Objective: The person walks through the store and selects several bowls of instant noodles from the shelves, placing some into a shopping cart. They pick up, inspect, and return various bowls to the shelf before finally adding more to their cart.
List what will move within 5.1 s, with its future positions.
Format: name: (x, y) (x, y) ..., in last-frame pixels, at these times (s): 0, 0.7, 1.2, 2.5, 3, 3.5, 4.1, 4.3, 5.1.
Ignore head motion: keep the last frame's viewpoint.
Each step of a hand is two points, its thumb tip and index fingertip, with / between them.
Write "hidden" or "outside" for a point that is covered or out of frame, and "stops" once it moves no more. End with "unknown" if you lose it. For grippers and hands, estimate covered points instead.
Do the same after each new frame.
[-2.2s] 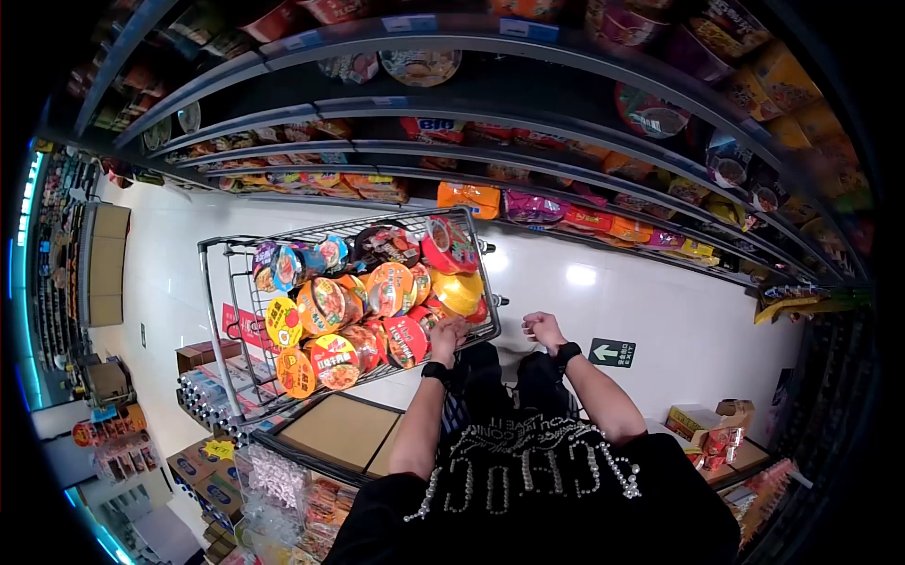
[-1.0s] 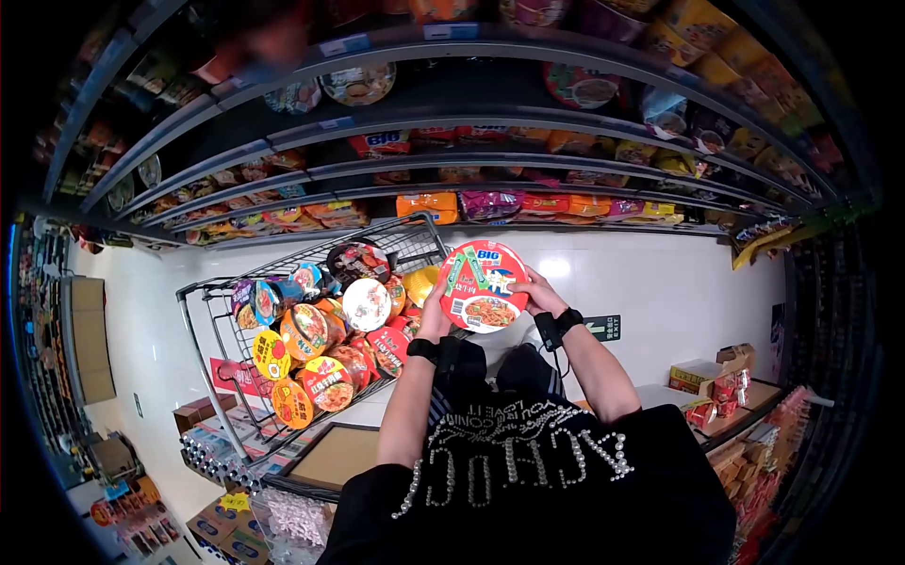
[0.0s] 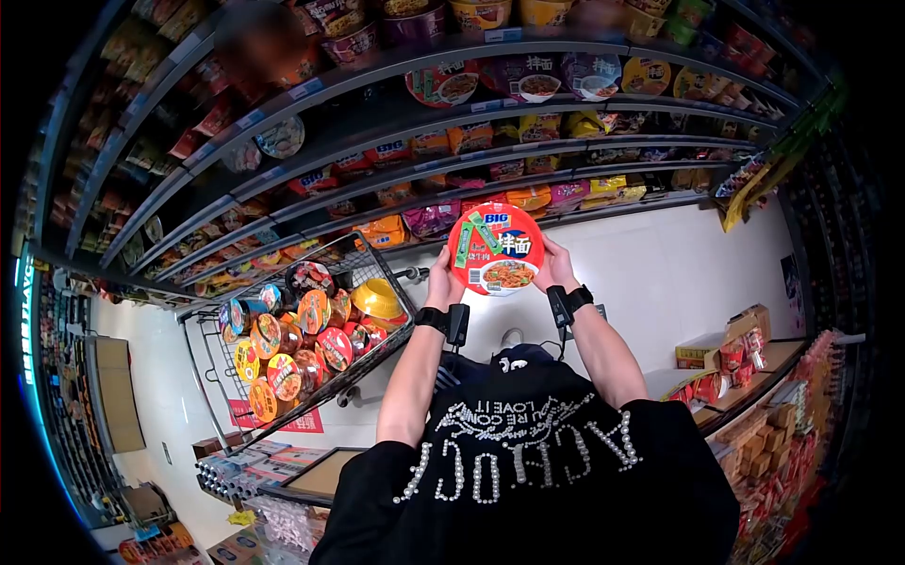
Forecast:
red BIG noodle bowl with green label: (496, 250) (492, 245) (486, 239) (446, 95) (454, 93) stops
left hand: (445, 243)/(459, 236) (442, 241)/(458, 234) (438, 236)/(454, 228) (413, 97)/(414, 99) (416, 101)/(413, 96) (424, 137)/(426, 133) (367, 340)/(369, 333) (347, 342)/(349, 335) (326, 309)/(332, 302)
right hand: (543, 231)/(522, 225) (541, 226)/(521, 221) (535, 220)/(515, 216) (476, 90)/(478, 93) (483, 90)/(482, 96) (487, 132)/(480, 140) (456, 261)/(449, 262) (422, 279)/(416, 280) (361, 308)/(357, 280)

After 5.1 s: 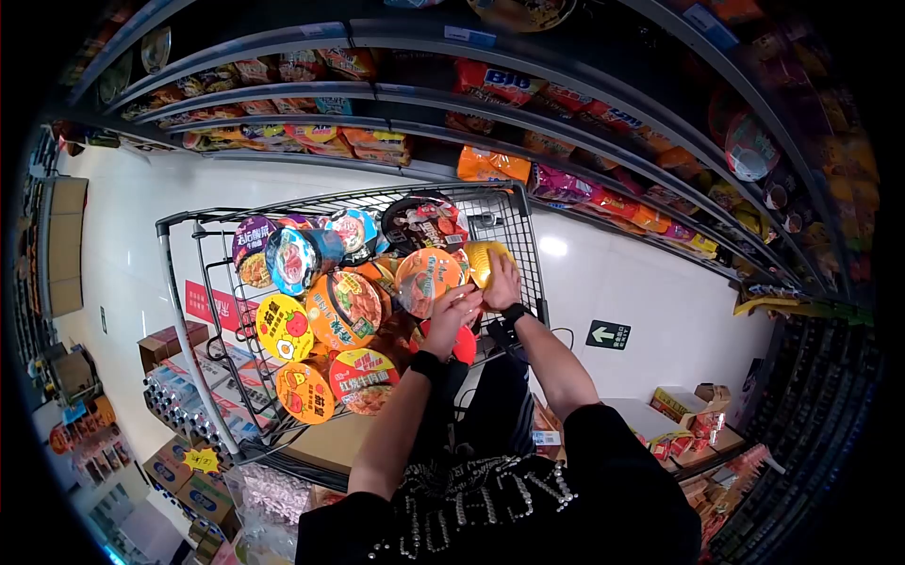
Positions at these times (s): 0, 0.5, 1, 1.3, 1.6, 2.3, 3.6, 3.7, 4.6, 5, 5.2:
yellow noodle bowl with red lid: (485, 263) (519, 255) (597, 292) (640, 321) (667, 303) (667, 278) (656, 260) (656, 258) (684, 87) stops
left hand: (466, 298)/(473, 285) (476, 298)/(479, 288) (561, 288)/(559, 282) (633, 298)/(635, 291) (664, 304)/(660, 290) (650, 258)/(651, 260) (631, 228)/(633, 235) (632, 229)/(634, 234) (669, 62)/(666, 53) (659, 68)/(655, 57) (671, 60)/(665, 47)
right hand: (483, 288)/(492, 249) (538, 268)/(556, 243) (627, 327)/(620, 308) (683, 330)/(669, 308) (709, 315)/(701, 296) (715, 295)/(709, 277) (701, 284)/(693, 267) (701, 282)/(693, 265) (712, 127)/(716, 114) (717, 134)/(710, 127) (713, 131)/(706, 129)

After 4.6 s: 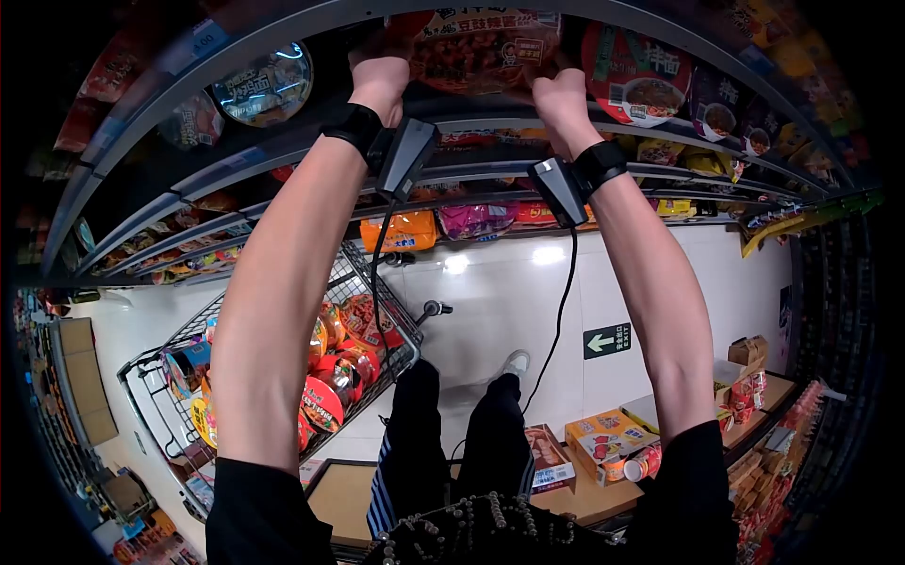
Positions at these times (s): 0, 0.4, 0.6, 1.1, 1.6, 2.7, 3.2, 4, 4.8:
yellow noodle bowl with red lid: (474, 49) (469, 56) (487, 51) (496, 50) (488, 54) (479, 51) stops
black noodle bowl: hidden hidden hidden hidden hidden (240, 304) (245, 295) (470, 377) (591, 397)
left hand: (408, 40)/(409, 31) (408, 55)/(407, 44) (427, 32)/(420, 22) (437, 23)/(414, 22) (431, 44)/(422, 45) (246, 315)/(239, 308) (249, 310)/(238, 301) (403, 326)/(425, 311) (483, 336)/(539, 314)
right hand: (535, 73)/(539, 52) (538, 78)/(530, 74) (546, 77)/(542, 79) (540, 72)/(548, 77) (535, 87)/(538, 90) (274, 300)/(276, 280) (268, 299)/(269, 268) (568, 335)/(511, 321) (690, 357)/(651, 335)

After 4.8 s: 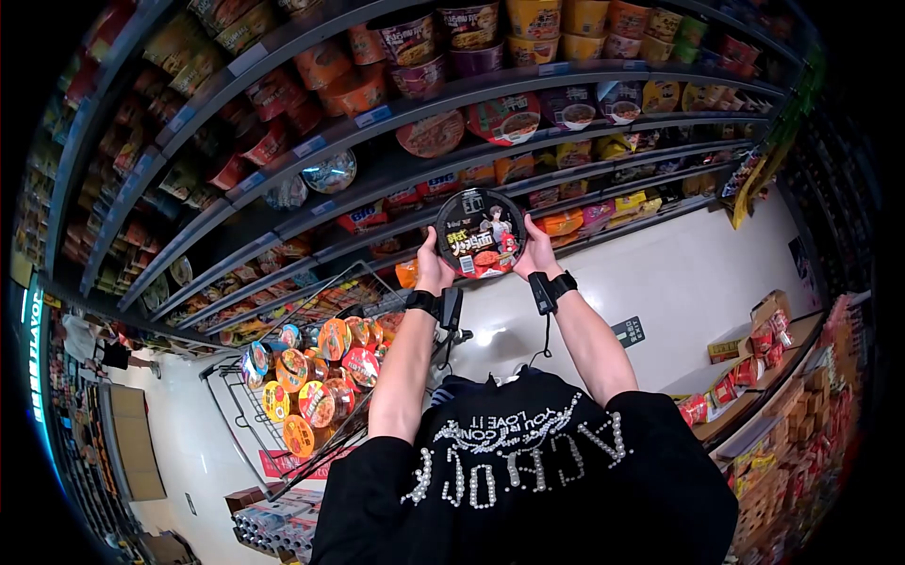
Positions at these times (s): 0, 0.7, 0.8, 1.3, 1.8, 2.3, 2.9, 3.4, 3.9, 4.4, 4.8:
black noodle bowl: (479, 234) (452, 253) (432, 263) (308, 230) (285, 205) stops
yellow noodle bowl with red lid: (412, 329) (412, 329) (412, 329) (412, 329) (412, 329) (412, 329) (410, 330) (403, 326) (394, 306) (455, 257) (482, 226)
left hand: (430, 221)/(455, 215) (405, 246)/(425, 239) (387, 255)/(407, 249) (286, 238)/(290, 232) (265, 211)/(266, 205) (267, 233)/(263, 232) (369, 303)/(371, 300) (369, 306)/(370, 304) (356, 285)/(370, 287) (428, 265)/(421, 247) (430, 222)/(453, 213)
right hand: (527, 209)/(501, 206) (492, 226)/(468, 228) (468, 238)/(451, 241) (328, 224)/(332, 215) (299, 191)/(304, 180) (308, 204)/(311, 203) (406, 330)/(405, 331) (409, 320)/(404, 321) (397, 291)/(399, 294) (480, 238)/(469, 240) (528, 197)/(504, 198)

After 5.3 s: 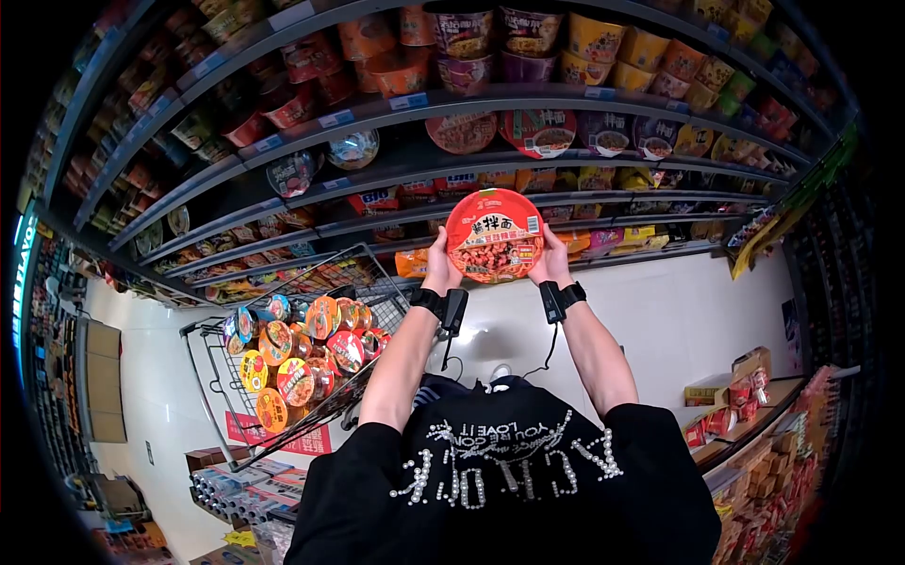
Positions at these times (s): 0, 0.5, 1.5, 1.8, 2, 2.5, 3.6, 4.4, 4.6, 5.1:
yellow noodle bowl with red lid: (495, 236) (486, 221) (473, 142) (467, 135) stops
red noodle cup: (346, 352) (346, 352) (346, 352) (346, 352) (346, 352) (346, 352) (346, 352) (362, 354) (362, 347) (365, 343)
metal shopping cart: (294, 360) (294, 360) (294, 360) (294, 360) (294, 360) (294, 360) (306, 365) (313, 324) stops
left hand: (441, 221)/(469, 218) (458, 221)/(457, 212) (440, 134)/(441, 130) (444, 144)/(441, 142) (445, 167)/(439, 164) (411, 346)/(414, 341) (314, 358)/(324, 352) (349, 368)/(354, 362) (351, 365)/(349, 355) (350, 359)/(350, 349)
right hand: (547, 220)/(525, 213) (509, 226)/(508, 208) (495, 141)/(496, 143) (496, 151)/(494, 162) (501, 184)/(494, 190) (451, 297)/(444, 297) (422, 336)/(431, 330) (389, 344)/(394, 341) (376, 342)/(379, 334) (376, 331)/(373, 319)

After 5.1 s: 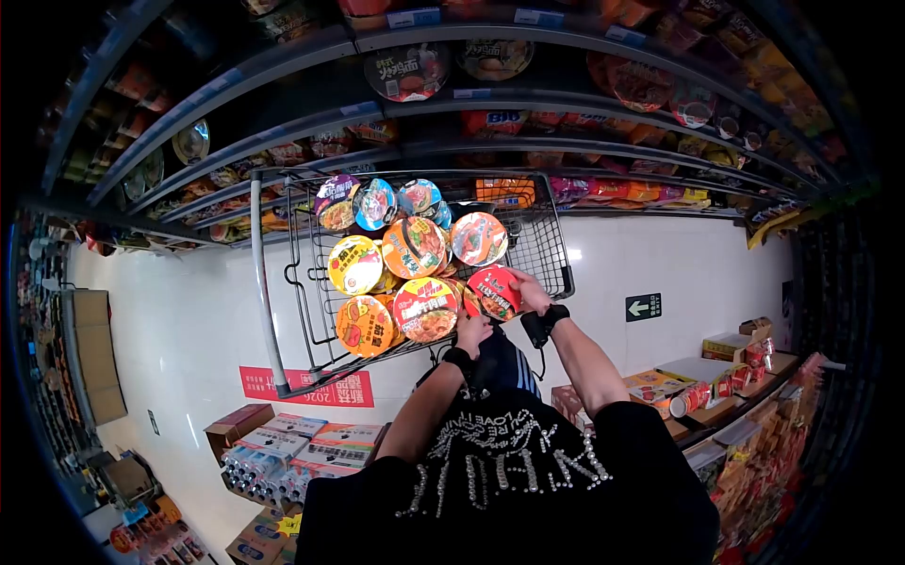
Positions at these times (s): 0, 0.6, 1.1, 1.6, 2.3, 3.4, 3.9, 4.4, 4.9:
red noodle cup: (493, 294) (579, 271) (658, 254) (698, 233) (697, 230) outside outside outside outside
left hand: (482, 315)/(472, 301) (550, 284)/(556, 282) (641, 229)/(626, 234) (683, 226)/(680, 222) (677, 225)/(668, 207) outside outside outside outside
right hand: (510, 280)/(503, 264) (611, 267)/(598, 253) (687, 234)/(674, 226) (714, 220)/(696, 213) (717, 214)/(703, 202) outside outside outside outside

